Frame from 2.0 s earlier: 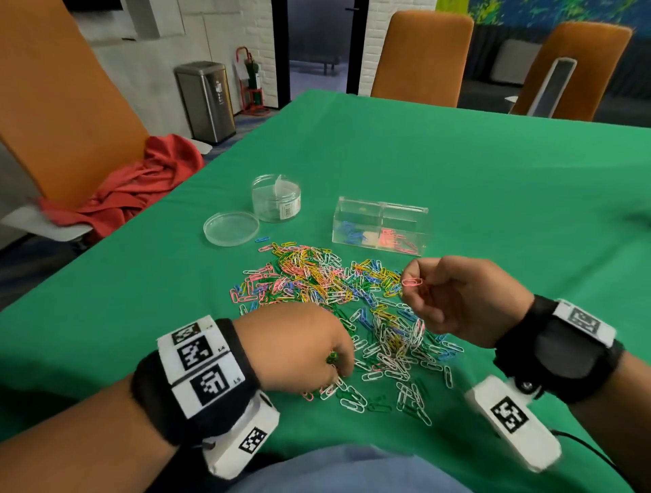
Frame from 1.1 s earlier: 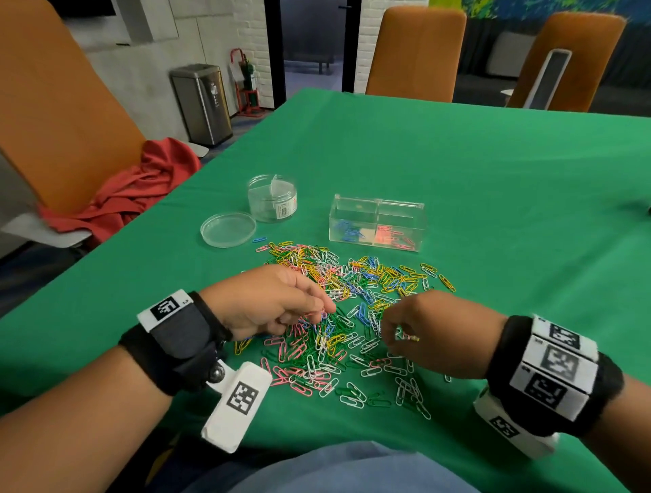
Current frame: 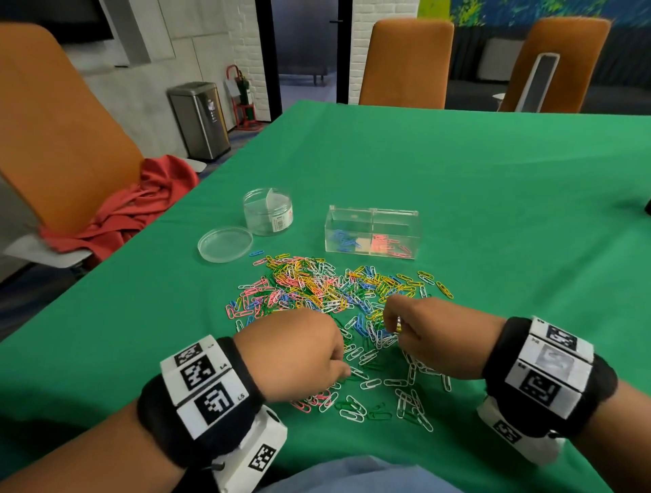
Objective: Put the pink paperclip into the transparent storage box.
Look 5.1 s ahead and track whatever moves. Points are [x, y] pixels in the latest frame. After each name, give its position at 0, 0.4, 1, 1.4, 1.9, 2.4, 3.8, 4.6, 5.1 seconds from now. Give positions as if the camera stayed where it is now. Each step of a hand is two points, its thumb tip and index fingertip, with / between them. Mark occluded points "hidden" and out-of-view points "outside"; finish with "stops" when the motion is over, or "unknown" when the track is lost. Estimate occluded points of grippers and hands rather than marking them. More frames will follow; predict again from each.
left hand: [354, 364]/[337, 363] [343, 363]/[331, 360] [297, 311]/[288, 310] [272, 157]/[247, 146] [389, 212]/[388, 216] [343, 198]/[346, 197] [268, 201]/[263, 202] [300, 236]/[302, 231] [366, 325]/[376, 311]
right hand: [397, 326]/[386, 327] [399, 327]/[402, 336] [427, 296]/[431, 303] [410, 194]/[409, 204] [430, 194]/[417, 196] [399, 233]/[401, 201] [400, 230]/[398, 201] [434, 240]/[430, 215] [437, 315]/[416, 301]

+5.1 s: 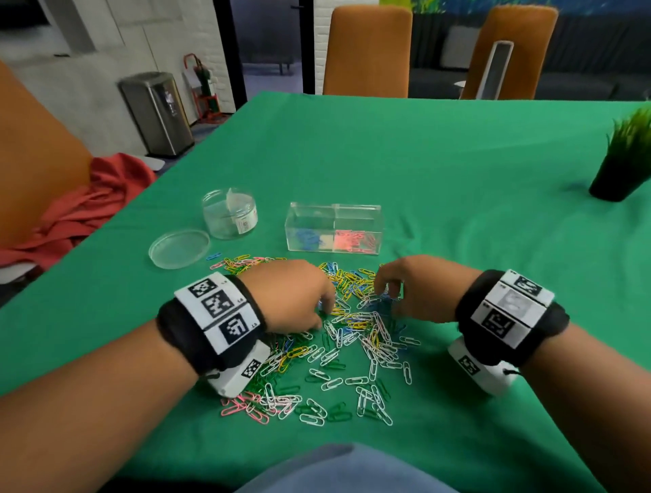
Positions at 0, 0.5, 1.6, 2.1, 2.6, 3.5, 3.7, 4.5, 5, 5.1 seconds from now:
pink paperclip: hidden hidden hidden hidden hidden hidden hidden hidden [309, 315] [324, 290]
left hand: [327, 323]/[337, 309] [303, 311]/[316, 293] [228, 385]/[236, 377] [231, 376]/[235, 373] [232, 387]/[241, 377] [221, 386]/[227, 382] [207, 381]/[218, 373] [190, 362]/[217, 355] [223, 359]/[226, 362] [221, 377]/[219, 368]
right hand: [396, 308]/[376, 295] [378, 310]/[369, 302] [378, 318]/[359, 327] [367, 317]/[369, 319] [376, 340]/[368, 340] [279, 399]/[283, 384] [316, 353]/[313, 354] [289, 362]/[299, 364] [314, 316]/[326, 316] [326, 298]/[319, 302]

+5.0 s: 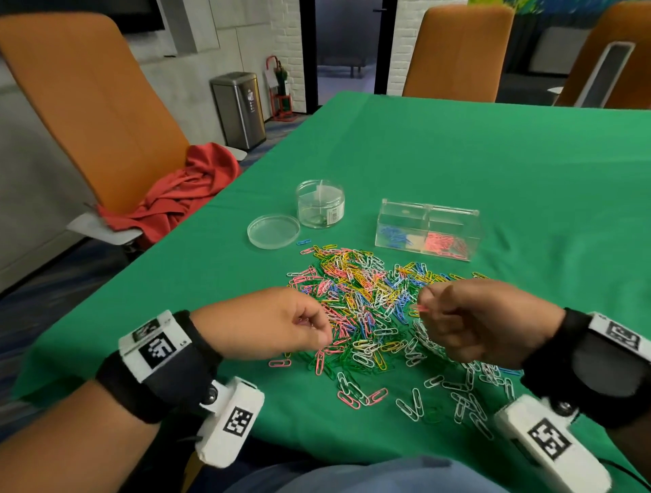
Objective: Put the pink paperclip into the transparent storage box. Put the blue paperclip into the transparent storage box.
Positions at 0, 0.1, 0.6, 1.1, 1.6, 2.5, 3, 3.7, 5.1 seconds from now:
transparent storage box: [427, 230] [427, 230] [427, 230] [427, 230] [427, 230] [427, 230] [427, 230] [431, 228] [543, 303]
pink paperclip: [422, 309] [441, 286] hidden hidden hidden hidden hidden hidden hidden
pink paperclip: [377, 396] [377, 396] [377, 396] [381, 402] [409, 309] hidden hidden hidden hidden
left hand: [324, 337]/[327, 341] [322, 354]/[319, 346] [324, 327]/[314, 332] [311, 326]/[279, 324] [280, 352]/[272, 346] [320, 301]/[289, 329] [304, 266]/[306, 287] [444, 183]/[468, 178] [298, 309]/[304, 315]
right hand: [430, 310]/[438, 313] [443, 294]/[435, 298] [378, 367]/[374, 383] [375, 390]/[382, 380] [416, 320]/[408, 314] [361, 370]/[364, 364] [416, 186]/[425, 183] [466, 251]/[458, 203] [542, 357]/[587, 293]

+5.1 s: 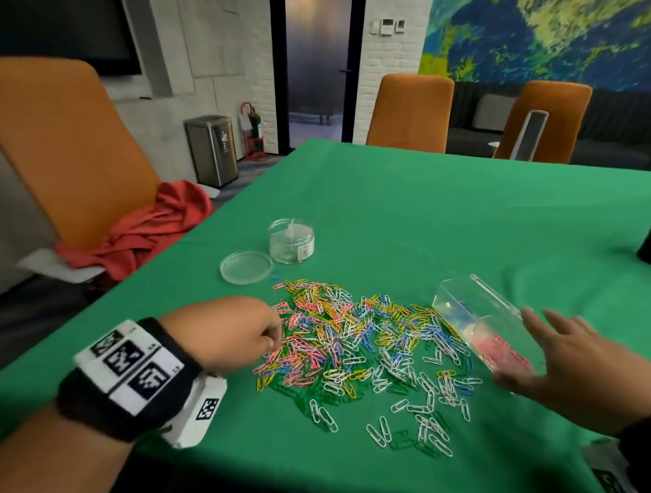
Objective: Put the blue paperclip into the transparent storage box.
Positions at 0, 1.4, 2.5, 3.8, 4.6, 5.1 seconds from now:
left hand: [271, 341]/[277, 348] [248, 341]/[248, 344] [246, 352]/[237, 353] [272, 353]/[264, 349] [263, 351]/[258, 353] [236, 283]/[245, 292]
right hand: [486, 374]/[520, 318] [283, 342]/[269, 336] [319, 291]/[299, 303] [300, 330]/[292, 340] [323, 328]/[311, 333] [296, 356]/[288, 346]

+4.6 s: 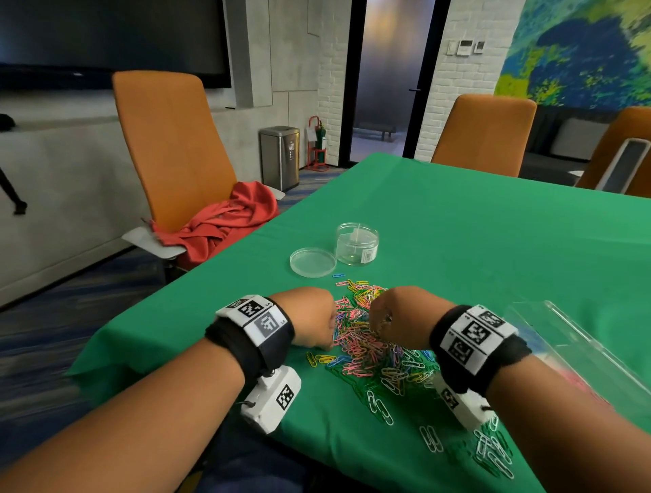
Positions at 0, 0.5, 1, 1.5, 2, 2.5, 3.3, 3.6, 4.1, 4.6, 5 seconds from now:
pink paperclip: hidden hidden [401, 286] [547, 328] [646, 377] [639, 377] hidden hidden hidden hidden hidden
left hand: [326, 338]/[321, 339] [312, 271]/[321, 279] [360, 334]/[362, 331] [355, 359]/[349, 353] [358, 358]/[353, 354] [455, 336]/[421, 325] [571, 345]/[603, 349] [476, 319]/[486, 311] [361, 346]/[365, 328] [335, 345]/[338, 327] [332, 351]/[333, 337]
right hand: [384, 327]/[373, 330] [356, 348]/[349, 338] [408, 292]/[405, 299] [544, 337]/[551, 341] [643, 386]/[647, 379] [638, 383]/[641, 386] [633, 407]/[632, 389] [629, 401]/[629, 390] [577, 389]/[554, 375] [582, 372]/[585, 387] [602, 350]/[612, 355]

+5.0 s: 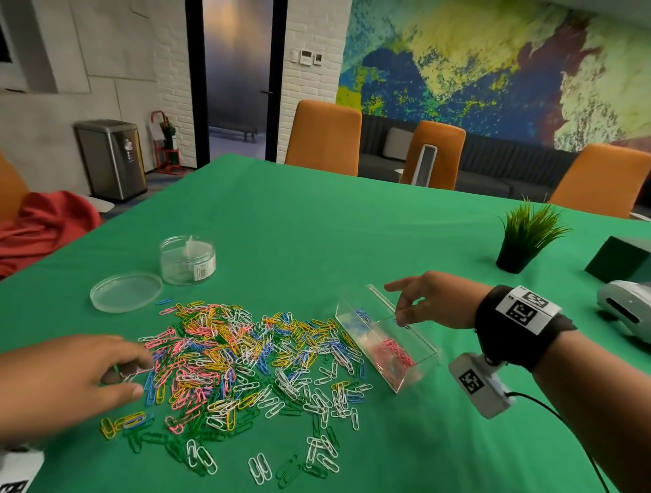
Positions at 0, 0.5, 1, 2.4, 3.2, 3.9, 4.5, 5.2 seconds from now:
left hand: [135, 407]/[139, 387] [129, 395]/[141, 376] [155, 371]/[155, 371] [154, 360]/[153, 362] [162, 366]/[168, 379] [157, 371]/[142, 374] [136, 361]/[160, 368] [158, 421]/[180, 410]
right hand: [399, 322]/[403, 326] [295, 327]/[281, 327] [197, 365]/[202, 363] [198, 359]/[181, 362] [205, 362]/[174, 374] [208, 344]/[189, 349] [195, 368]/[171, 378] [196, 374]/[187, 380]

